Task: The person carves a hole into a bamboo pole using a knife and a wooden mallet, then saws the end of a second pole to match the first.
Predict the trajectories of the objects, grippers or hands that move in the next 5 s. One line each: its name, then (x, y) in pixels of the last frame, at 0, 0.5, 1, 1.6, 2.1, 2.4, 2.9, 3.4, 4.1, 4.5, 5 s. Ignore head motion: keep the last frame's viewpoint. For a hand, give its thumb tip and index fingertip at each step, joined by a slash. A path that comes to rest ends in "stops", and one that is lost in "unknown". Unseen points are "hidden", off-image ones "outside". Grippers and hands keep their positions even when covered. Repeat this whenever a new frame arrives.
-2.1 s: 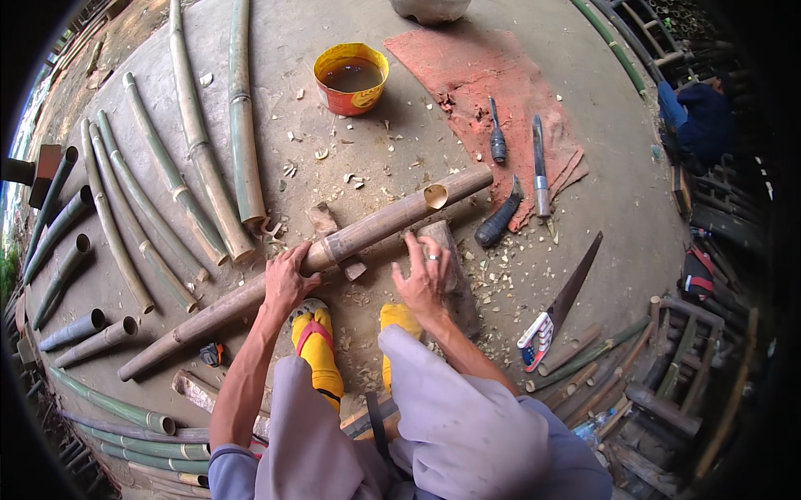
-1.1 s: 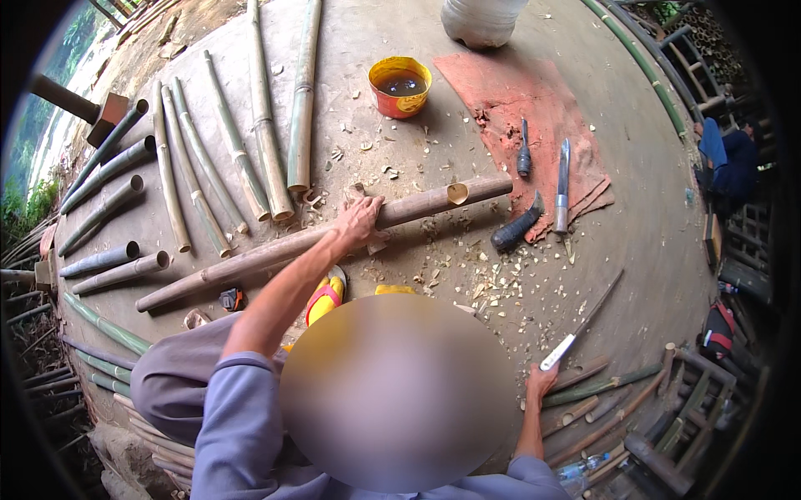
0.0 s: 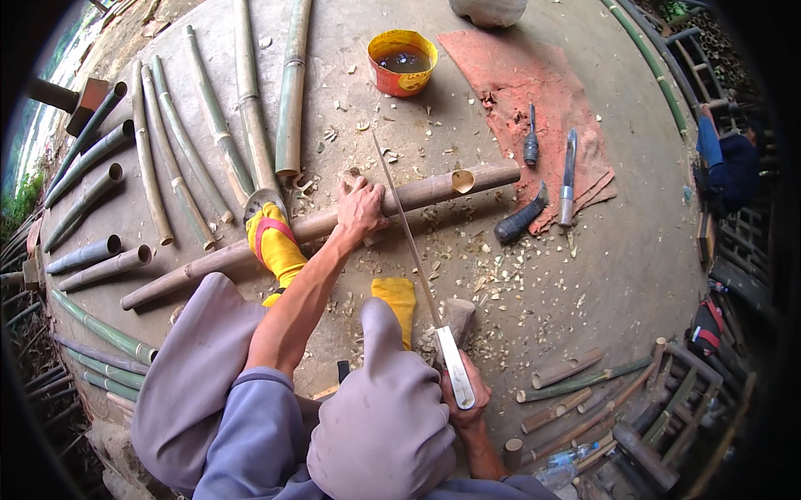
hand saw with white and red handle: (423, 281) (428, 290) (430, 304) (429, 316) (430, 306) (414, 261) (396, 205) (424, 293) (415, 230) (410, 231) (409, 235)
left hand: (384, 222)/(378, 196) (379, 219)/(375, 204) (381, 232)/(375, 216) (382, 230)/(376, 212) (382, 229)/(378, 213) (379, 232)/(373, 214) (381, 229)/(378, 213) stops
right hand: (446, 376)/(461, 353) (454, 388)/(463, 364) (441, 381)/(451, 356) (447, 402)/(453, 384) (445, 385)/(452, 369) (425, 345)/(435, 320) (402, 302)/(423, 265) (441, 379)/(447, 357) (421, 297)/(427, 276) (422, 313)/(427, 294) (427, 312)/(432, 294)

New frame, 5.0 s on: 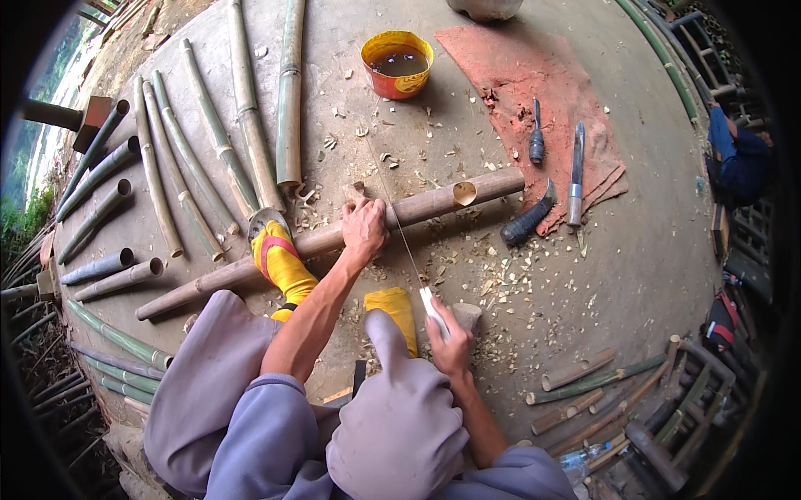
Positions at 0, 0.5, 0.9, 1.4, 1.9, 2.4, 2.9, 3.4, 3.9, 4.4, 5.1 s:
long brown bamboo pole: (327, 237) (329, 238) (324, 242) (258, 266) (266, 257) (266, 257) (265, 272) (281, 260) stops
short notched bamboo piece: hidden hidden hidden (452, 183) (462, 170) (350, 279) (352, 282) (344, 278) (336, 273) (358, 250) (331, 253)
hand saw with white and red handle: (405, 244) (397, 213) (402, 248) (506, 240) (568, 333) (547, 321) stops
left hand: (380, 230)/(378, 215) (384, 229)/(381, 216) (378, 232)/(373, 215) (390, 229)/(381, 190) (398, 200)/(395, 169) (305, 318)/(302, 285) (284, 271)/(273, 242) (293, 262)/(285, 237) (299, 262)/(292, 233) (320, 298)/(315, 263) (316, 282)/(303, 228)
right hand: (429, 318)/(434, 299) (421, 290)/(426, 270) (430, 336)/(435, 318) (488, 348)/(503, 334) (523, 375)/(538, 372) (457, 283)/(467, 264) (393, 231)/(405, 230) (407, 286)/(409, 252) (395, 280)/(399, 263) (421, 247)/(432, 219) (400, 261)/(411, 233)

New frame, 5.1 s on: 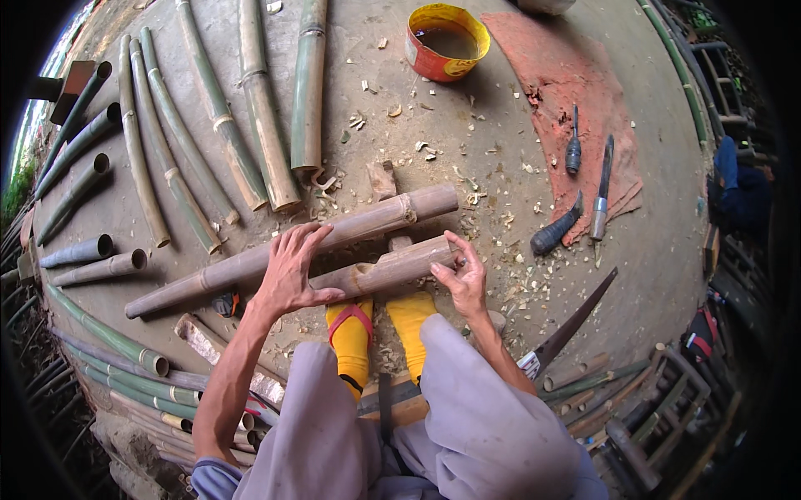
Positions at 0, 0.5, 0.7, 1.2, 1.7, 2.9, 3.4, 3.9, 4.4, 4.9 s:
long brown bamboo pole: (293, 250) (296, 228) (297, 231) (296, 249) (302, 248) (302, 250) (296, 254) (303, 247) (295, 253) (293, 256)
short notched bamboo piece: (382, 271) (353, 272) (353, 272) (356, 267) (406, 253) (419, 246) (412, 248) (427, 249) (405, 248) (401, 249)
notched wooden support block: (388, 199) (396, 219) (432, 181) (487, 176) stops
curved knife with black handle: (558, 229) (558, 229) (558, 229) (558, 229) (558, 229) (558, 229) (558, 229) (558, 229) (564, 229) (501, 272)
left hand: (339, 286)/(325, 222) (294, 250)/(292, 207) (299, 254)/(297, 211) (321, 257)/(320, 219) (321, 262)/(317, 224) (353, 288)/(344, 219) (349, 283)/(340, 219) (350, 281)/(341, 217) (358, 281)/(350, 219) (356, 283)/(347, 219)
right hand: (434, 267)/(446, 235) (400, 242)/(415, 213) (436, 217)/(448, 189) (410, 255)/(416, 247) (438, 244)/(457, 213) (442, 244)/(454, 215) (443, 243)/(452, 214) (443, 242)/(452, 215) (556, 221)/(578, 223) (492, 269)/(498, 242)

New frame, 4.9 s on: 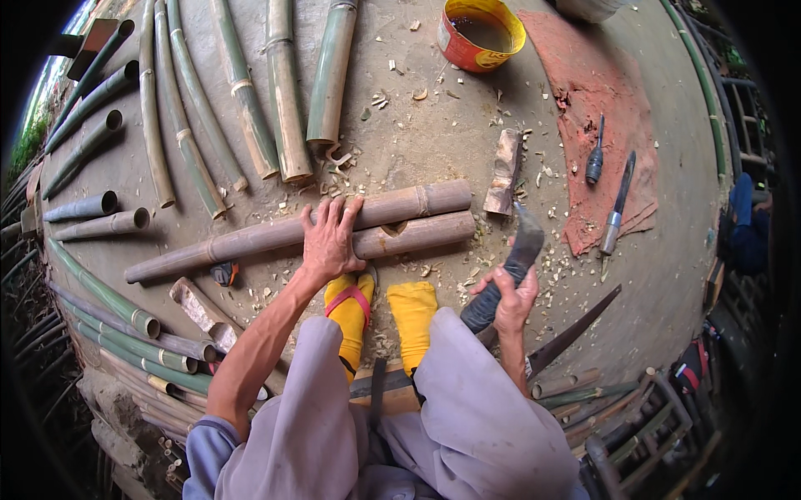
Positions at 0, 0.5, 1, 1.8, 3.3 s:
curved knife with black handle: (508, 272) (423, 246) (425, 245) (423, 242) (427, 248)
right hand: (499, 269)/(509, 242) (426, 258)/(426, 234) (429, 260)/(432, 236) (429, 260)/(431, 236) (430, 266)/(434, 242)

